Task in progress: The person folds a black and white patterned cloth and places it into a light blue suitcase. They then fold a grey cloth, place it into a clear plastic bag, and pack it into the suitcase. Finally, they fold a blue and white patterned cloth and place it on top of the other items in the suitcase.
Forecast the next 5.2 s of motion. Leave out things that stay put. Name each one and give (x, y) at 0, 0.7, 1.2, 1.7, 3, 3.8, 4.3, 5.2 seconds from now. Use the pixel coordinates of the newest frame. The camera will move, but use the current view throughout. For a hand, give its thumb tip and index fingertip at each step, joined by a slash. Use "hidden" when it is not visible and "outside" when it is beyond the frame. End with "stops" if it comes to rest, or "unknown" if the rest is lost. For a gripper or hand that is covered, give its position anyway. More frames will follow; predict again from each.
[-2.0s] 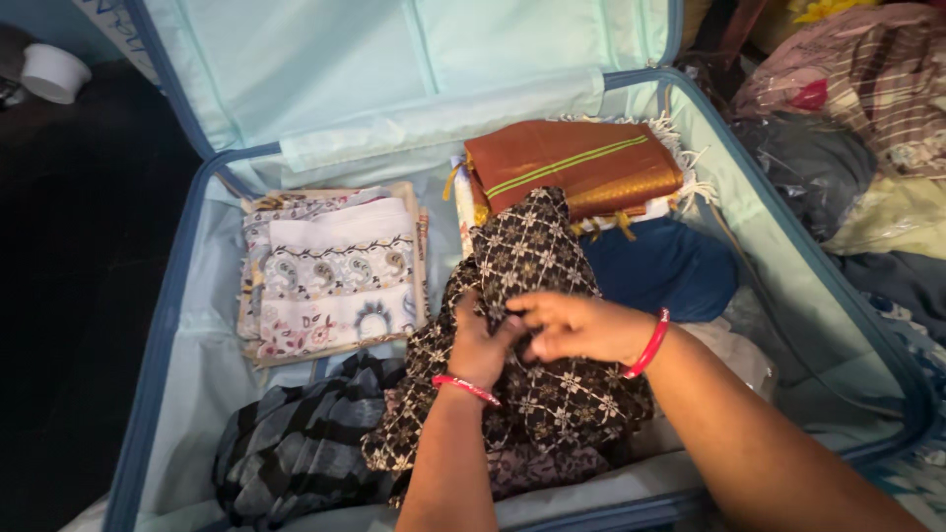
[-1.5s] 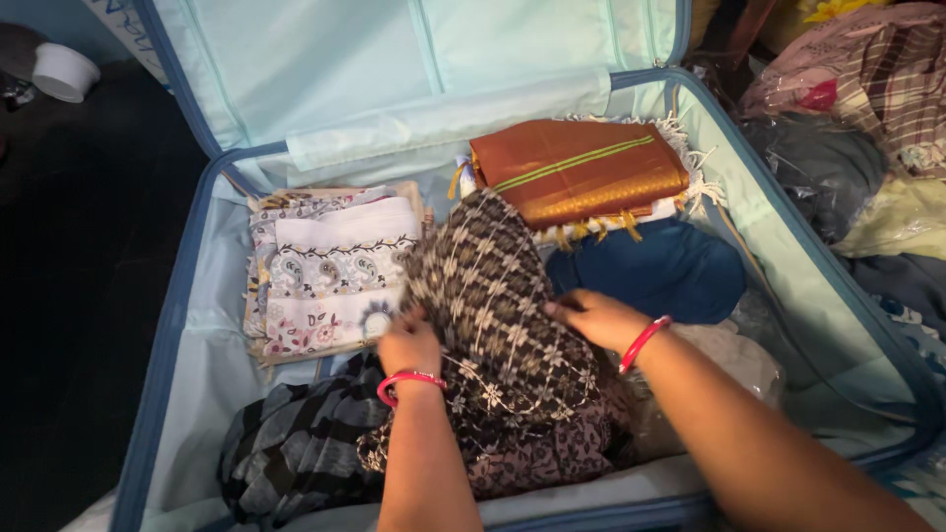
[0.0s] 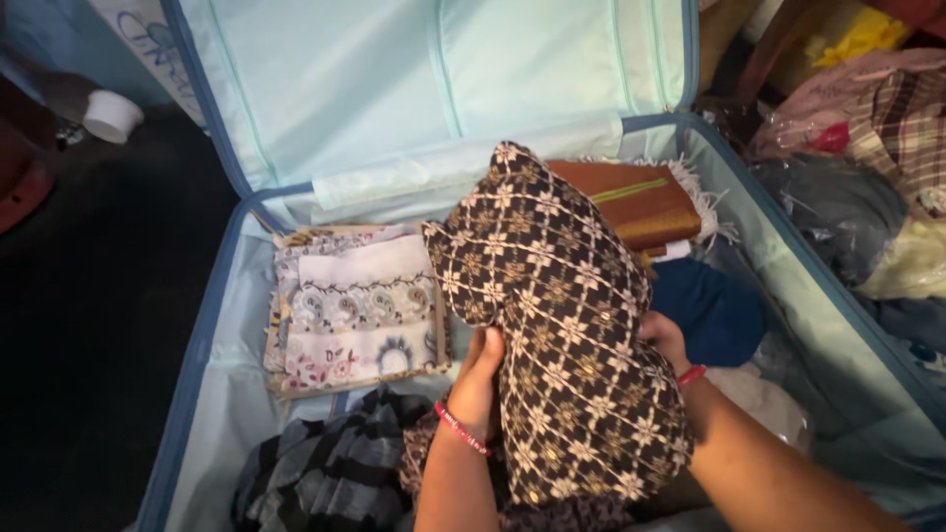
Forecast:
black and white patterned cloth: (562, 318) (582, 315) (604, 322) (519, 288) (532, 449) (533, 457) (528, 456) (544, 445)
left hand: (489, 331)/(497, 313) (495, 314)/(499, 327) (546, 328)/(546, 323) (489, 315)/(475, 325) (544, 376)/(514, 338) (485, 379)/(451, 364) (481, 380)/(447, 366) (503, 364)/(490, 345)
right hand: (633, 333)/(594, 327) (617, 341)/(587, 343) (663, 321)/(622, 323) (654, 263)/(608, 267) (598, 432)/(589, 429) (536, 424)/(537, 357) (534, 418)/(535, 358) (594, 300)/(604, 289)

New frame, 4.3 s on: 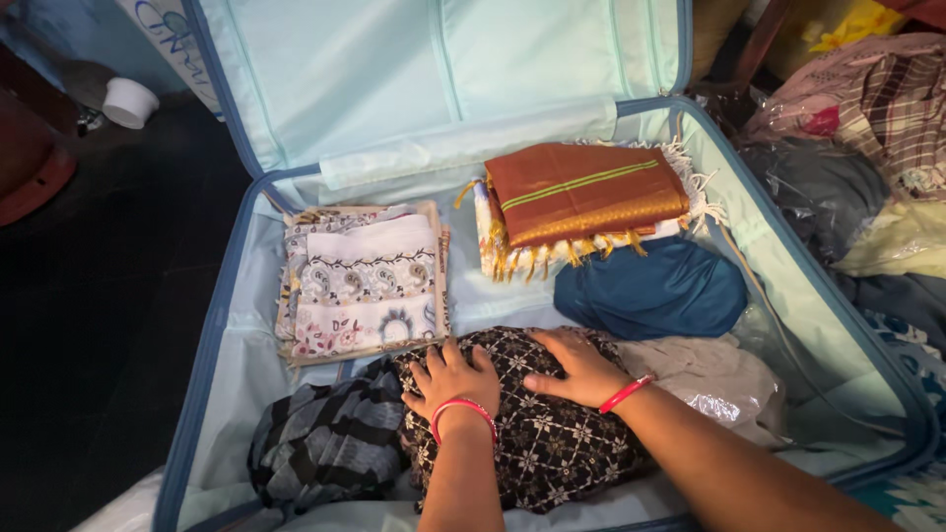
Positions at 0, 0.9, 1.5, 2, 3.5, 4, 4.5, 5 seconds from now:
grey cloth: (816, 192) (816, 192) (816, 192) (816, 192) (816, 192) (824, 182) (885, 134) (525, 263)
clear plastic bag: (813, 188) (813, 188) (813, 188) (813, 188) (813, 188) (832, 176) (883, 132) (524, 259)
left hand: (478, 349)/(446, 338) (499, 335)/(487, 318) (530, 281)/(514, 262) (572, 328)/(555, 307) (566, 330)/(550, 305) (563, 328)/(549, 304) (570, 330)/(551, 304) (428, 306)/(451, 290)
right hand: (528, 386)/(531, 332) (587, 275)/(597, 266) (647, 286)/(650, 278) (650, 286)/(652, 275) (782, 231)/(818, 264) (814, 227)/(853, 246) (867, 190)/(846, 200) (637, 274)/(642, 257)

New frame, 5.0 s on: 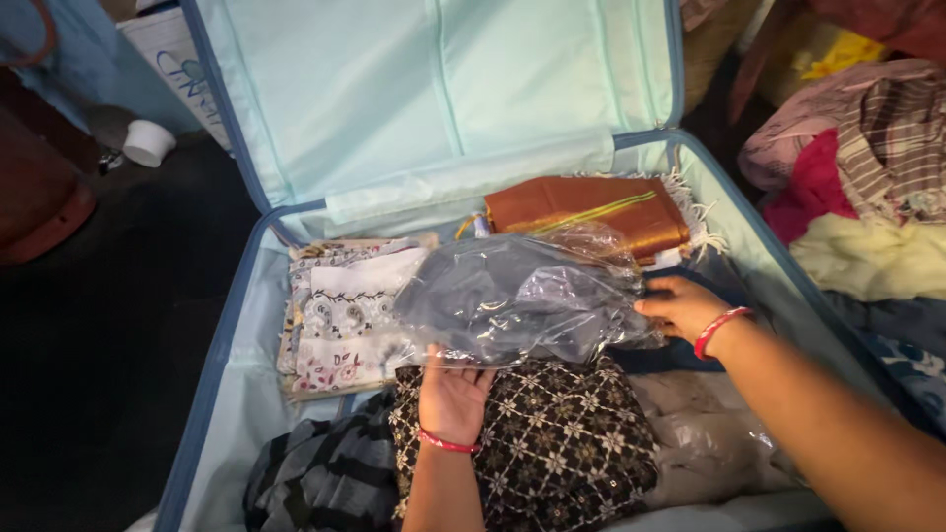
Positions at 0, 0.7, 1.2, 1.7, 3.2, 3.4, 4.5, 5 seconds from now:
grey cloth: (520, 300) (530, 311) (522, 313) (445, 244) (501, 313) (495, 317) (535, 317) (613, 337)
clear plastic bag: (520, 296) (530, 311) (522, 327) (490, 292) (512, 346) (506, 346) (543, 337) (608, 344)
left hand: (428, 341)/(451, 325) (467, 350)/(446, 351) (444, 344)/(470, 344) (484, 331)/(506, 296) (511, 333)/(475, 276) (533, 347)/(483, 283) (575, 353)/(565, 284) (438, 319)/(429, 324)
right hand: (639, 304)/(644, 286) (655, 316)/(647, 312) (636, 314)/(630, 305) (618, 288)/(625, 257) (593, 303)/(588, 286) (584, 311)/(591, 288) (625, 299)/(600, 296) (671, 295)/(653, 293)

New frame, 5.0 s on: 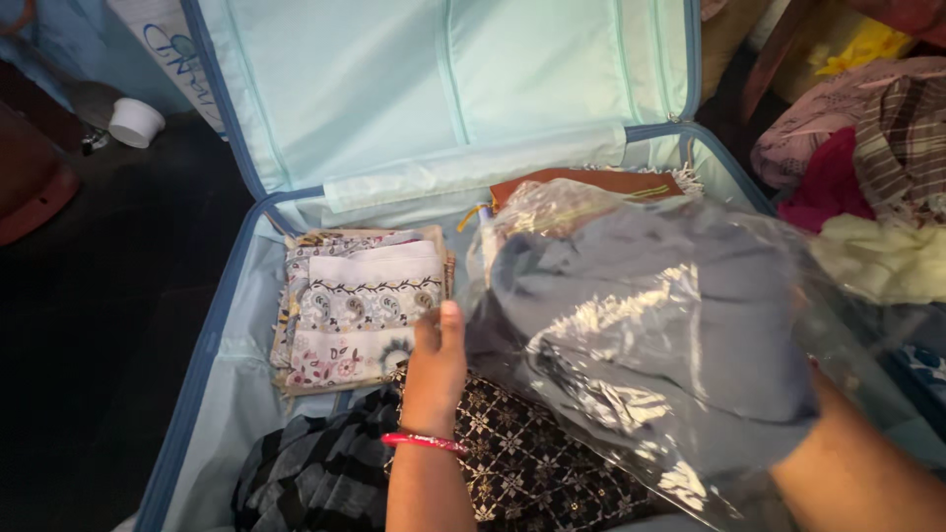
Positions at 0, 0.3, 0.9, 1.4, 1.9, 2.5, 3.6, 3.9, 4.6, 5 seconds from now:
grey cloth: (650, 332) (651, 323) (592, 317) (568, 296) (602, 302) (632, 311) (582, 204) (609, 365) stops
clear plastic bag: (643, 340) (643, 333) (594, 323) (556, 298) (509, 347) (366, 342) stops
left hand: (449, 307)/(438, 312) (488, 330)/(454, 332) (444, 329)/(440, 323) (440, 333)/(412, 332) (376, 348)/(387, 338) (558, 340)/(548, 298) (413, 315)/(457, 292) (441, 315)/(489, 307) (480, 348)/(478, 334) (515, 335)/(509, 317)
right hand: (694, 289)/(672, 287) (698, 263)/(682, 266) (651, 300)/(665, 279) (657, 300)/(654, 278) (698, 276)/(690, 269) (694, 277)/(691, 252) (736, 180)/(720, 166) (697, 295)/(686, 293) (706, 311)/(705, 292) (585, 393)/(580, 278)

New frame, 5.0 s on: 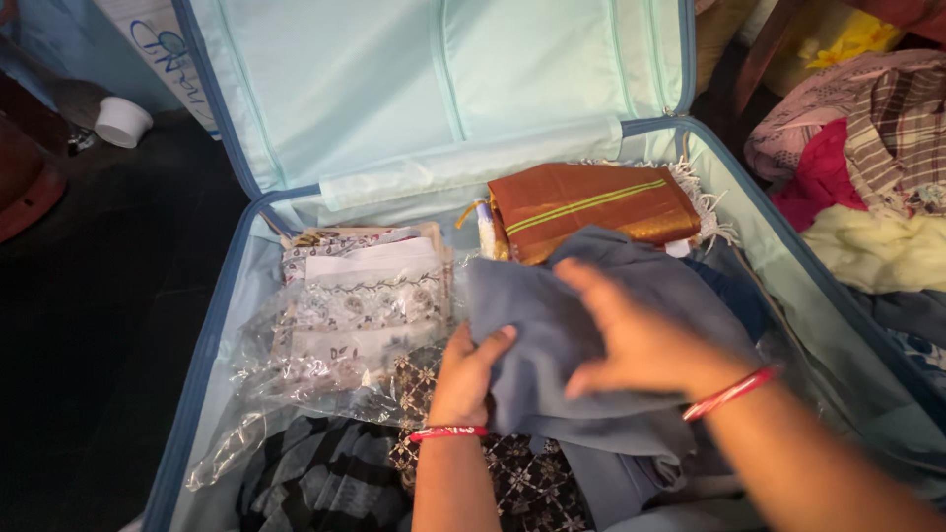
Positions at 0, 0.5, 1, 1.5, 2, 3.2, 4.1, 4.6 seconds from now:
grey cloth: (606, 355) (619, 329) (688, 319) (697, 317) (704, 286) (587, 330) (600, 356) (603, 364)
left hand: (507, 331)/(501, 313) (473, 317)/(483, 324) (518, 357)/(539, 347) (596, 479)/(584, 413) (547, 323)/(540, 324) (525, 322)/(487, 316) (501, 313)/(531, 283) (509, 329)/(528, 298)
right hand: (578, 386)/(571, 272) (663, 264)/(656, 266) (783, 230)/(748, 227) (801, 217)/(766, 205) (816, 211)/(778, 202) (567, 411)/(539, 358) (660, 324)/(621, 322) (700, 261)/(658, 265)

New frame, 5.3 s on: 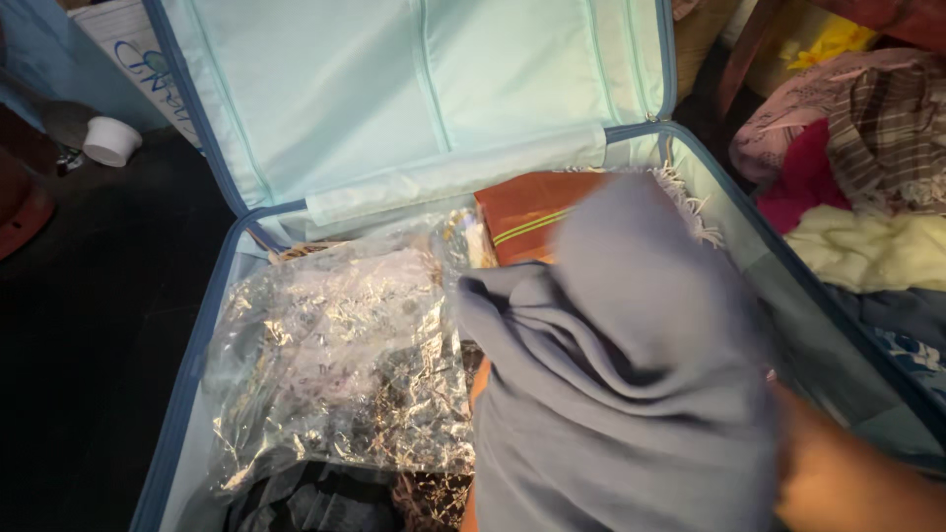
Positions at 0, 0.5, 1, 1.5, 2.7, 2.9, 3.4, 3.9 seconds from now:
grey cloth: (621, 369) (552, 317) (666, 286) (711, 361) (617, 368) (614, 375) (628, 345) (573, 342)
left hand: (432, 320)/(431, 297) (484, 327)/(482, 294) (496, 365)/(480, 292) (506, 384)/(505, 338) (554, 379)/(567, 373) (522, 353)/(526, 330) (535, 339)/(543, 335) (560, 339)/(544, 348)
right hand: (629, 315)/(607, 307) (677, 260)/(645, 266) (764, 220)/(736, 214) (766, 228)/(738, 232) (655, 315)/(597, 303) (629, 317)/(602, 305) (659, 280)/(641, 278) (573, 415)/(592, 304)

